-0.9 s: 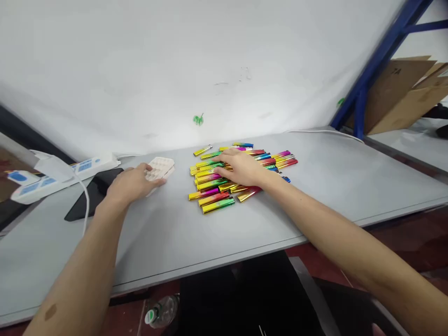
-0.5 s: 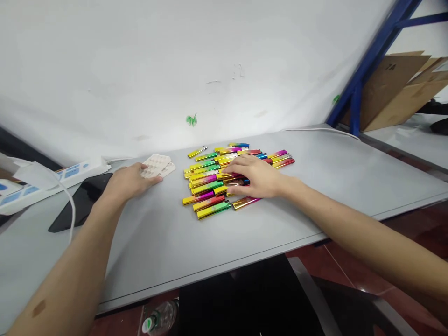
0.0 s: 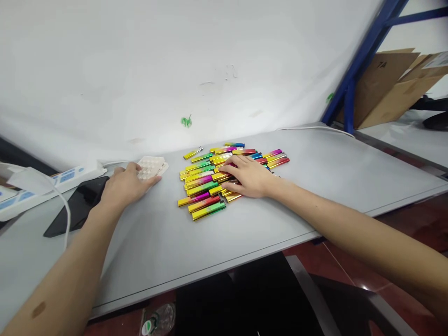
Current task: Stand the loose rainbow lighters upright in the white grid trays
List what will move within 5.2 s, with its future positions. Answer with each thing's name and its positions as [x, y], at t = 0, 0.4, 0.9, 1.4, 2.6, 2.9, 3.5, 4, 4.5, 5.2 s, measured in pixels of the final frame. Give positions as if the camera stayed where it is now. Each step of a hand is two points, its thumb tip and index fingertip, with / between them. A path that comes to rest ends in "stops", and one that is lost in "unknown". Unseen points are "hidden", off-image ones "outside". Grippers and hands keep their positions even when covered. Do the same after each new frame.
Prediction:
white grid tray: [150, 168] [148, 169] [146, 171] [143, 173] [143, 173] [141, 172] [158, 160] [235, 216] [228, 206] [224, 205]
pile of rainbow lighters: [225, 179] [226, 179] [226, 178] [226, 174] [230, 172] [229, 171] [231, 173] [229, 171] [229, 168] [229, 166]
left hand: [163, 174]/[138, 169] [159, 176]/[136, 175] [157, 180]/[127, 172] [223, 208]/[213, 175] [199, 150]/[197, 151] [171, 156]/[163, 148] [168, 169]/[157, 160] [236, 236]/[237, 214] [227, 222]/[230, 205] [197, 188]/[207, 188]
right hand: [222, 185]/[219, 173] [223, 182]/[221, 171] [225, 175]/[222, 166] [232, 149]/[236, 146] [243, 152]/[243, 148] [243, 154]/[242, 149] [241, 155]/[239, 150] [239, 156]/[236, 150] [236, 160]/[234, 155] [238, 163]/[237, 165]

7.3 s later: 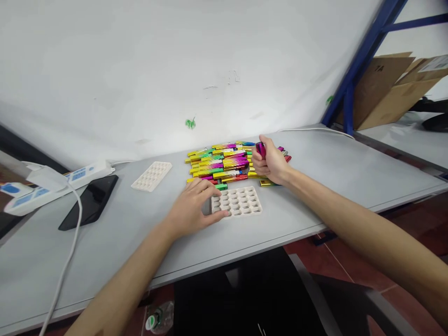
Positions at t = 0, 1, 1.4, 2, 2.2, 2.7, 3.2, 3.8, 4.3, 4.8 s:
magenta and gold lighter: [261, 153] [257, 153] [217, 181] [213, 186] [213, 188] [209, 189] stops
left hand: [226, 211]/[221, 198] [224, 223]/[217, 194] [231, 228]/[216, 198] [231, 229]/[218, 198] [232, 228]/[216, 200] [226, 229]/[212, 202] [225, 228]/[216, 198] [224, 224]/[213, 198] [223, 223]/[213, 195] [223, 223]/[214, 194]
right hand: [257, 132]/[262, 154] [253, 136]/[253, 154] [215, 184]/[218, 174] [213, 187]/[214, 177] [214, 191]/[215, 182] [223, 189]/[222, 185] [230, 156]/[234, 167] [254, 126]/[250, 152] [245, 147]/[253, 160] [245, 144]/[251, 161]

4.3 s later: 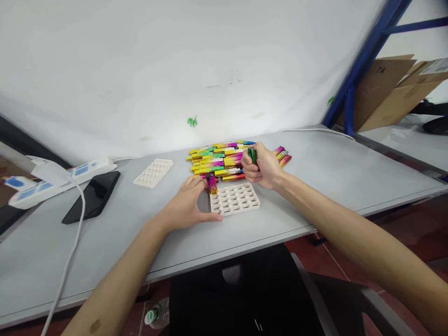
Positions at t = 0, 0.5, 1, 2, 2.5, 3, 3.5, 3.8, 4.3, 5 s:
green and gold lighter: [253, 159] [252, 160] [229, 174] [218, 182] stops
silver and gold lighter: hidden hidden hidden hidden [248, 162] [251, 158] [250, 162] [254, 157] [256, 157] [230, 177]
right hand: [246, 146]/[254, 159] [247, 143]/[252, 160] [224, 171]/[226, 167] [234, 171]/[238, 174] [240, 149]/[245, 152] [245, 141]/[254, 164] [240, 143]/[245, 156] [249, 139]/[256, 162] [252, 140]/[258, 160] [225, 174]/[229, 172]

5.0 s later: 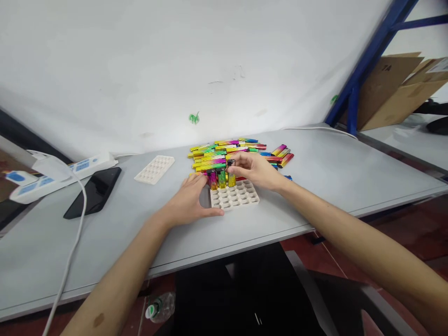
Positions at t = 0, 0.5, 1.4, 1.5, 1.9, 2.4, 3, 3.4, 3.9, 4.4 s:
red and gold lighter: hidden hidden hidden hidden hidden [244, 172] [257, 153] [259, 157] [257, 157] [237, 170]
right hand: [228, 170]/[232, 169] [227, 172]/[231, 168] [244, 176]/[253, 177] [245, 179]/[251, 178] [248, 179]/[246, 176] [243, 174]/[245, 173] [252, 136]/[253, 155] [253, 142]/[259, 159] [252, 143]/[254, 161] [233, 166]/[238, 172]

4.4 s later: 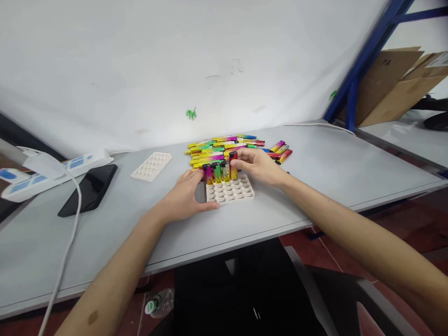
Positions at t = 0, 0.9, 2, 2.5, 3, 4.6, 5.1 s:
blue and gold lighter: hidden hidden [256, 158] [260, 149] [258, 151] [245, 166] [244, 168]
right hand: [230, 162]/[235, 168] [240, 165]/[241, 168] [245, 142]/[246, 151] [255, 131]/[260, 151] [253, 135]/[258, 153] [245, 171]/[240, 160] [257, 154]/[253, 161]

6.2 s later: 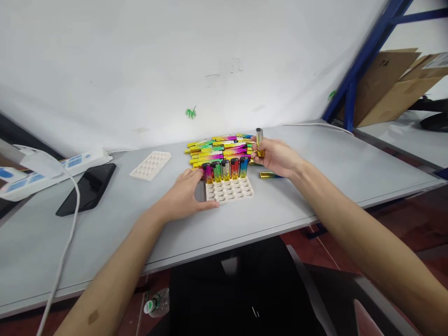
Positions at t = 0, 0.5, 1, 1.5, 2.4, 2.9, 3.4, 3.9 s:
silver and gold lighter: [260, 143] [257, 148] [265, 145] [264, 145] [210, 178] stops
blue and gold lighter: [272, 175] [272, 175] [272, 175] [272, 175] [272, 175] [273, 173] [275, 172] [261, 146]
right hand: [255, 149]/[254, 140] [254, 138]/[251, 145] [261, 132]/[266, 149] [260, 134]/[265, 149] [212, 180]/[205, 170] [237, 161]/[234, 163] [283, 174]/[287, 168] [251, 140]/[255, 145]

